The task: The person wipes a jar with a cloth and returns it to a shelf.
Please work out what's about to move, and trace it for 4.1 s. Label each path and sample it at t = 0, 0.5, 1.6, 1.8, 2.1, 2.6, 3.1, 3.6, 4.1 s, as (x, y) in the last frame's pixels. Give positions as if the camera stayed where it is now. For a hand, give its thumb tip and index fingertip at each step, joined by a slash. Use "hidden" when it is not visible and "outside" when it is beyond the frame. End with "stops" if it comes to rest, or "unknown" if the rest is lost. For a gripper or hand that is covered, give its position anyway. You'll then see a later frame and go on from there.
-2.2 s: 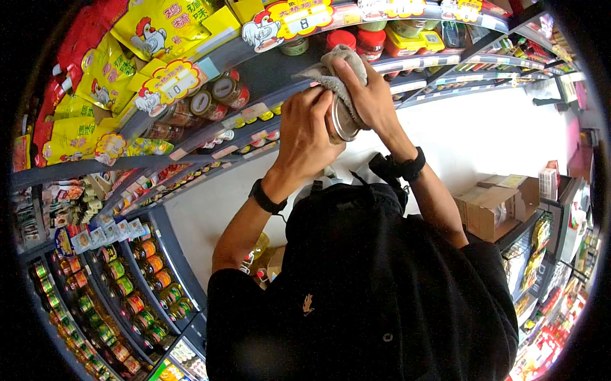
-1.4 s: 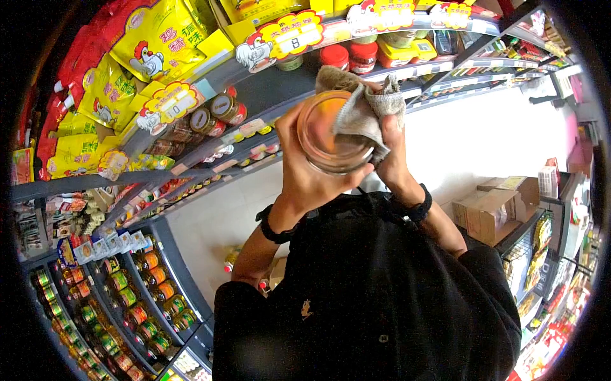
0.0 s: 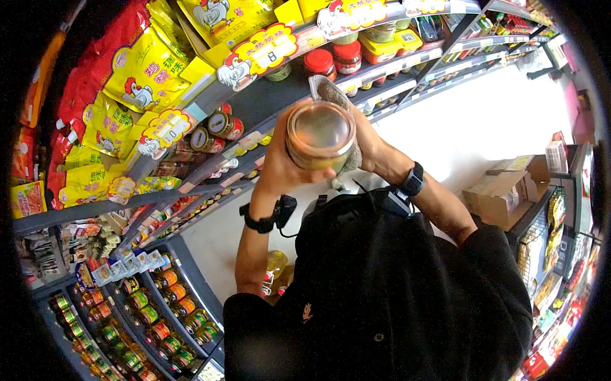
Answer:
gray cloth: (332, 95) (358, 74) (393, 100) (376, 112) (413, 113) (459, 118) (455, 116) (449, 118) (446, 118)
green-label jar with metal lid: (321, 136) (351, 112) (365, 100) (354, 118) (329, 90) (309, 47) (308, 42) stops
left hand: (338, 172)/(303, 98) (366, 150)/(335, 74) (393, 122)/(354, 70) (379, 135)/(345, 85) (349, 100)/(311, 71) (326, 45)/(298, 25) (322, 37)/(300, 24) (301, 59)/(275, 52) (288, 41)/(260, 42)
right hand: (334, 95)/(308, 105) (370, 72)/(341, 80) (383, 67)/(360, 73) (372, 85)/(354, 91) (423, 91)/(402, 93) (478, 105)/(459, 99) (473, 102)/(455, 96) (465, 102)/(448, 99) (462, 100)/(444, 97)

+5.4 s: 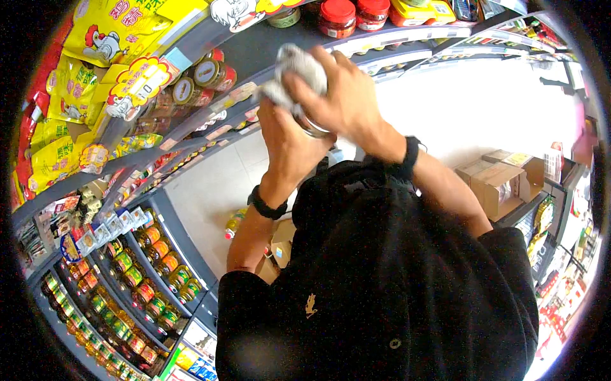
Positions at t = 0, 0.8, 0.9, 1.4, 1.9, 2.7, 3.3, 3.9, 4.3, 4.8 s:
gray cloth: (298, 74) (328, 62) (328, 75) (341, 54) (345, 53) (354, 75) (377, 100) (449, 88) (490, 68) (479, 80)
green-label jar with metal lid: (310, 116) (289, 109) (291, 110) (332, 149) (328, 137) (282, 86) (357, 97) (464, 58) (507, 53) (497, 77)
left hand: (336, 114)/(305, 84) (336, 138)/(259, 80) (345, 138)/(267, 76) (353, 162)/(308, 92) (353, 133)/(296, 90) (345, 105)/(265, 63) (383, 147)/(301, 58) (456, 97)/(427, 20) (507, 92)/(476, 34) (486, 107)/(475, 60)
right hand: (292, 78)/(309, 56) (370, 49)/(323, 40) (364, 89)/(334, 40) (375, 56)/(329, 59) (322, 61)/(336, 39) (348, 67)/(338, 49) (388, 55)/(347, 56) (453, 42)/(420, 40) (499, 58)/(477, 50) (481, 67)/(465, 65)

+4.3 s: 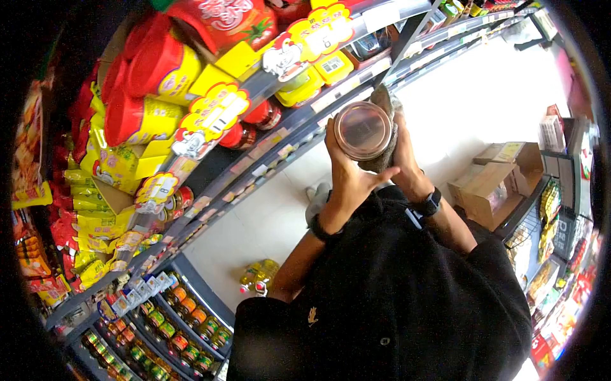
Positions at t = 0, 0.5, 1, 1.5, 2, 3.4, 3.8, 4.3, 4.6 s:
gray cloth: (384, 129) (388, 137) (358, 169) (324, 197) (344, 182) (238, 152) stops
green-label jar with metal lid: (363, 131) (384, 148) (340, 178) (293, 207) (262, 189) (208, 164) stops
left hand: (393, 165)/(331, 117) (392, 174)/(369, 122) (359, 191)/(323, 161) (311, 214)/(280, 194) (285, 200)/(245, 189) (187, 185)/(189, 155) (183, 177)/(185, 149) (183, 172)/(184, 145) (185, 171)/(187, 144)
right hand: (392, 109)/(366, 111) (387, 119)/(369, 124) (359, 156)/(349, 160) (322, 190)/(322, 187) (346, 171)/(345, 165) (234, 154)/(227, 116) (226, 155)/(231, 114) (226, 152)/(233, 117) (227, 155)/(231, 119)

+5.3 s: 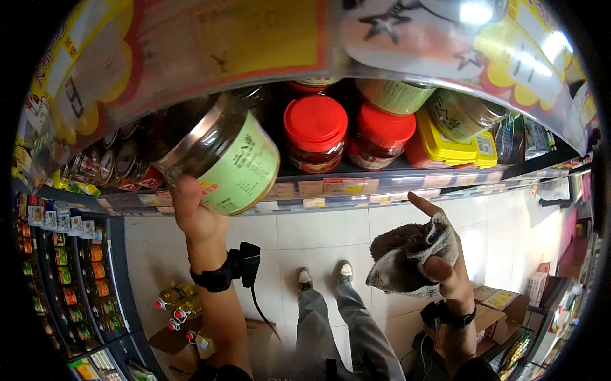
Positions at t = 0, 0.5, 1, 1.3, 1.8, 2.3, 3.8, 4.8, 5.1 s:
gray cloth: (411, 257) (380, 264) (393, 265) (401, 270) (413, 274) (385, 273) (302, 295) (329, 307) (346, 305)
green-label jar with metal lid: (315, 83) (315, 83) (315, 83) (315, 83) (286, 56) (173, 180) (208, 141) (225, 139) (225, 139)
green-label jar with metal lid: (221, 157) (186, 137) (194, 130) (195, 131) (195, 134) (195, 134) (195, 134) (185, 103) (181, 109)
left hand: (179, 185)/(181, 141) (214, 133)/(155, 121) (217, 124)/(165, 122) (273, 86)/(209, 51) (329, 72)/(292, 35) (210, 189)/(153, 169) (230, 160)/(186, 126) (193, 100)/(182, 74) (194, 85)/(186, 70)
right hand: (432, 261)/(412, 200) (402, 259)/(376, 226) (412, 261)/(390, 231) (420, 267)/(400, 237) (425, 270)/(411, 245) (393, 269)/(382, 244) (308, 288)/(311, 262) (334, 302)/(337, 276) (351, 301)/(358, 275)

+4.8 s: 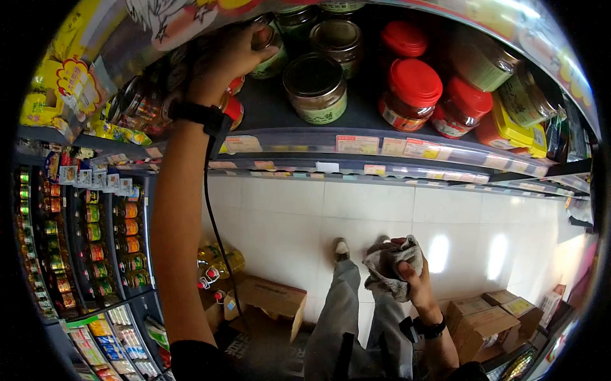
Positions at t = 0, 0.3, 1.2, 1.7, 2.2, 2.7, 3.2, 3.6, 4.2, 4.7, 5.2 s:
gray cloth: (391, 268) (404, 269) (415, 270) (423, 270) (407, 271) (399, 267) (394, 265) (418, 244) (358, 266) (315, 279) (313, 287)
green-label jar with metal lid: (315, 89) (315, 89) (315, 89) (318, 91) (342, 94) (338, 90) (346, 87) (350, 91) stops
green-label jar with metal lid: (336, 46) (336, 46) (312, 41) (304, 44) stops
green-label jar with metal lid: (483, 60) (483, 60) (483, 60) (483, 60) (483, 60) (483, 60) (483, 60) (483, 60) (483, 60) (476, 50) (327, 23)
left hand: (277, 50)/(264, 25) (285, 34)/(273, 20) (329, 41)/(304, 36) (342, 77)/(313, 47) (367, 101)/(337, 52) (356, 119)/(313, 51) (373, 112)/(329, 60) (421, 265)/(399, 209) (364, 265)/(349, 245) (324, 280)/(318, 265) (321, 286)/(316, 273)
right hand: (401, 261)/(400, 239) (413, 264)/(417, 242) (423, 264)/(424, 243) (430, 262)/(430, 245) (414, 265)/(416, 245) (406, 263)/(412, 242) (400, 263)/(404, 242) (430, 253)/(420, 233) (505, 81)/(515, 68) (479, 54)/(484, 38) (320, 37)/(316, 24)

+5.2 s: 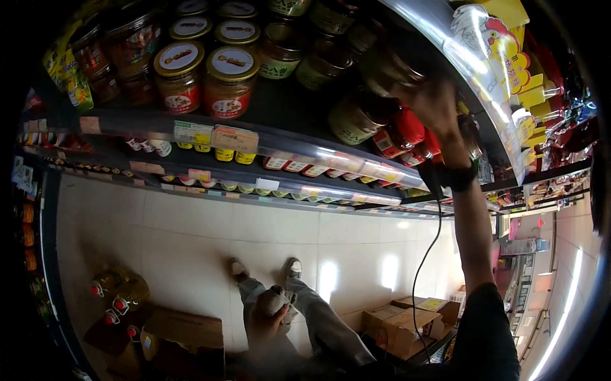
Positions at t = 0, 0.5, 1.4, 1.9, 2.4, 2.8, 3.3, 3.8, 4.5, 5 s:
gray cloth: (275, 307) (256, 304) (274, 299) (280, 297) (285, 303) (312, 300) (301, 308) (297, 310) stops
green-label jar with metal lid: (393, 69) (290, 25) (298, 26) stops
green-label jar with metal lid: hidden hidden hidden hidden hidden (464, 139) (466, 124) (363, 74) (281, 90) (279, 96)
left hand: (286, 304)/(272, 292) (262, 300)/(250, 289) (285, 293)/(271, 287) (289, 290)/(275, 284) (295, 292)/(280, 286) (312, 294)/(307, 285) (306, 309)/(299, 296) (287, 301)/(291, 297) (280, 302)/(284, 298) (283, 300)/(289, 297)
right hand: (395, 79)/(391, 67) (320, 17)/outside (302, 10)/outside outside (439, 122)/(457, 103) (483, 142)/(486, 133) (464, 124)/(474, 112) (364, 92)/(374, 24) (287, 106)/(272, 57) (346, 118)/(335, 62)

